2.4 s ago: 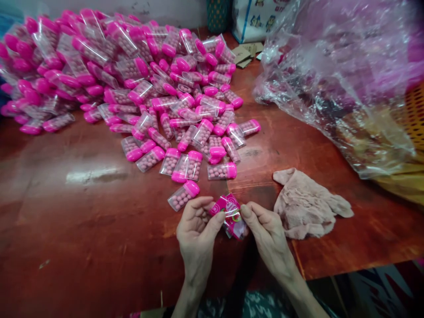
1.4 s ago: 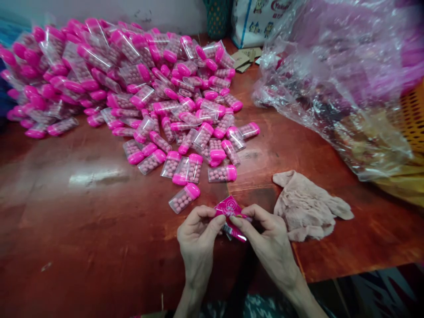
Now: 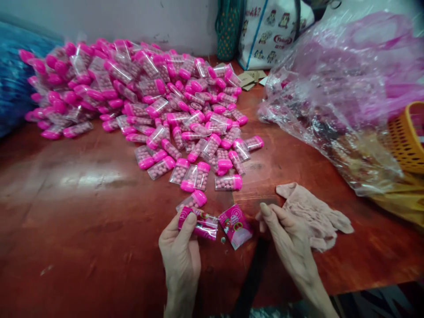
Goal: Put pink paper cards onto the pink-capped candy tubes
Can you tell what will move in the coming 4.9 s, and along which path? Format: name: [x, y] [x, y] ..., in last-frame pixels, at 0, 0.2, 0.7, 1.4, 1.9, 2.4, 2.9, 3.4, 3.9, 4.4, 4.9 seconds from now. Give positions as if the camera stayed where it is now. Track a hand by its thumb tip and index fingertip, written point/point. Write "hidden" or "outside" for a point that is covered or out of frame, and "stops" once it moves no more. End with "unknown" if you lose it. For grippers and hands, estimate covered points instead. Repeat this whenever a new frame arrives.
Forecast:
pink-capped candy tube: [228, 183] [228, 183] [225, 190] [219, 183] [218, 191] [218, 191] [229, 215] [236, 218] [231, 222] [231, 221] [236, 222]
left hand: [194, 213]/[190, 210] [192, 212]/[187, 209] [187, 211]/[182, 208] [188, 213]/[185, 210] [187, 213]/[186, 208] [189, 212]/[187, 209] [189, 211]/[188, 208] [189, 211]/[186, 207] [184, 211]/[185, 207] [190, 212]/[192, 206] [196, 216]/[200, 202]
right hand: [261, 209]/[259, 227] [248, 195]/[246, 205] [227, 184]/[224, 185] [210, 188]/[209, 188] [217, 196]/[207, 183] [220, 194]/[220, 182] [241, 218]/[237, 205] [245, 223]/[241, 211] [240, 233]/[236, 217] [240, 230]/[236, 215] [246, 230]/[243, 214]

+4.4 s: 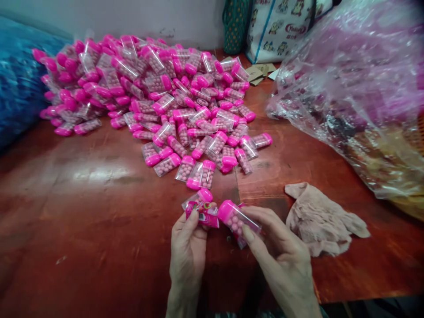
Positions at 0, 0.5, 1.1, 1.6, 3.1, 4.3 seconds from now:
pink printed card sleeve: [203, 214] [208, 215] [209, 215] [214, 218] stops
pink-capped candy tube: [238, 220] [244, 222] [230, 231] [226, 240] [247, 225] [237, 220]
left hand: [196, 210]/[199, 204] [202, 214]/[206, 200] [208, 216]/[209, 204] [215, 218]/[206, 206] [203, 213]/[207, 209] [212, 212]/[223, 202]
right hand: [248, 230]/[244, 214] [255, 231]/[251, 214] [238, 238]/[233, 223] [234, 241]/[230, 229] [254, 234]/[249, 218] [249, 228]/[237, 211]

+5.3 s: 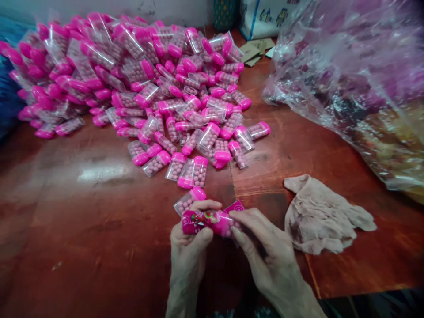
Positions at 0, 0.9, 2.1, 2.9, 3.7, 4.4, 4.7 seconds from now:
pink printed card sleeve: [202, 221] [202, 213] [196, 211] [204, 208] [185, 214] [227, 243] [227, 242]
pink-capped candy tube: [229, 226] [229, 229] [221, 236] [218, 234] [261, 205] [263, 209] [263, 209]
left hand: [209, 225]/[212, 211] [218, 230]/[223, 214] [208, 228]/[211, 218] [196, 222]/[205, 211] [189, 222]/[186, 234] [213, 252]/[219, 234] [217, 252]/[223, 253]
right hand: [240, 234]/[228, 217] [243, 248]/[237, 229] [234, 248]/[223, 231] [229, 246]/[220, 227] [274, 217]/[267, 203] [240, 236]/[244, 252] [238, 235]/[239, 245]

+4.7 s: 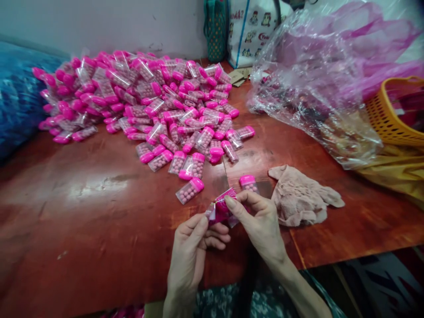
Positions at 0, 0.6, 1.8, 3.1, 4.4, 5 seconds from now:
pink printed card sleeve: [220, 210] [212, 218] [217, 224] [237, 241] [211, 206] [209, 201]
pink-capped candy tube: [249, 185] [249, 185] [249, 185] [249, 185] [238, 216] [232, 212]
left hand: [212, 219]/[217, 222] [202, 221]/[206, 222] [207, 223]/[210, 212] [231, 220]/[224, 221] [200, 199]/[200, 198] [205, 201]/[197, 198]
right hand: [227, 200]/[229, 211] [215, 218]/[214, 221] [223, 212]/[229, 217] [226, 214]/[229, 211] [227, 220]/[221, 199] [224, 217]/[220, 207]

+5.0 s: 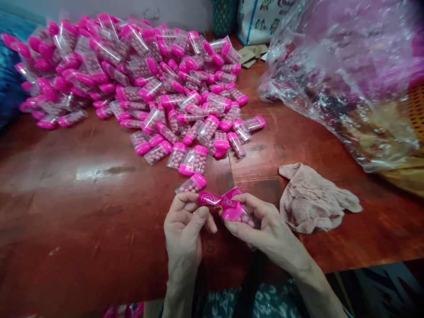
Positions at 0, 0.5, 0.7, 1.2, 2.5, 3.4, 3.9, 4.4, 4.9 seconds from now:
pink printed card sleeve: [213, 203] [213, 207] [213, 207] [217, 190] [206, 190] [222, 177] [213, 184] stops
pink-capped candy tube: [240, 217] [239, 216] [238, 217] [238, 206] [232, 207] [231, 207] [229, 214] [233, 211] [233, 211]
left hand: [209, 204]/[200, 200] [211, 204]/[203, 204] [210, 204]/[202, 204] [221, 215]/[220, 207] [210, 207]/[211, 215] [224, 208]/[217, 195] [223, 208]/[214, 205] [219, 207]/[207, 198] [216, 208]/[224, 197]
right hand: [230, 223]/[225, 210] [231, 224]/[226, 208] [228, 226]/[224, 211] [230, 208]/[230, 202] [222, 212]/[222, 200] [220, 208]/[226, 195] [218, 214]/[223, 201] [223, 211]/[225, 199] [220, 213]/[222, 203]

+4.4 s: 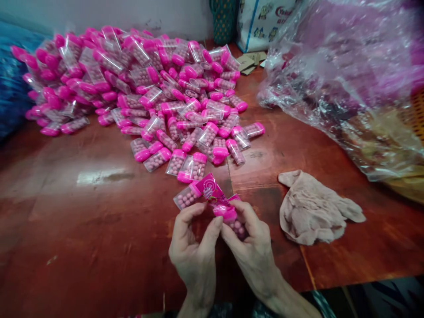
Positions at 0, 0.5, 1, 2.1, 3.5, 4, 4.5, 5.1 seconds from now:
pink printed card sleeve: [211, 192] [210, 193] [217, 190] [206, 195] [197, 207] [190, 200] [182, 206] [196, 200]
pink-capped candy tube: [231, 222] [231, 221] [236, 217] [230, 220] [225, 229] [217, 223] [212, 225] [218, 225]
left hand: [217, 217]/[204, 209] [214, 218]/[221, 207] [217, 219]/[226, 208] [213, 212]/[206, 210] [215, 225]/[213, 216] [206, 216]/[205, 209] [202, 213]/[207, 208] [207, 220]/[216, 212]
right hand: [221, 222]/[223, 209] [218, 224]/[220, 213] [224, 218]/[226, 209] [216, 224]/[219, 212] [214, 247]/[221, 198] [213, 230]/[209, 201] [206, 237]/[204, 231] [212, 233]/[209, 242]

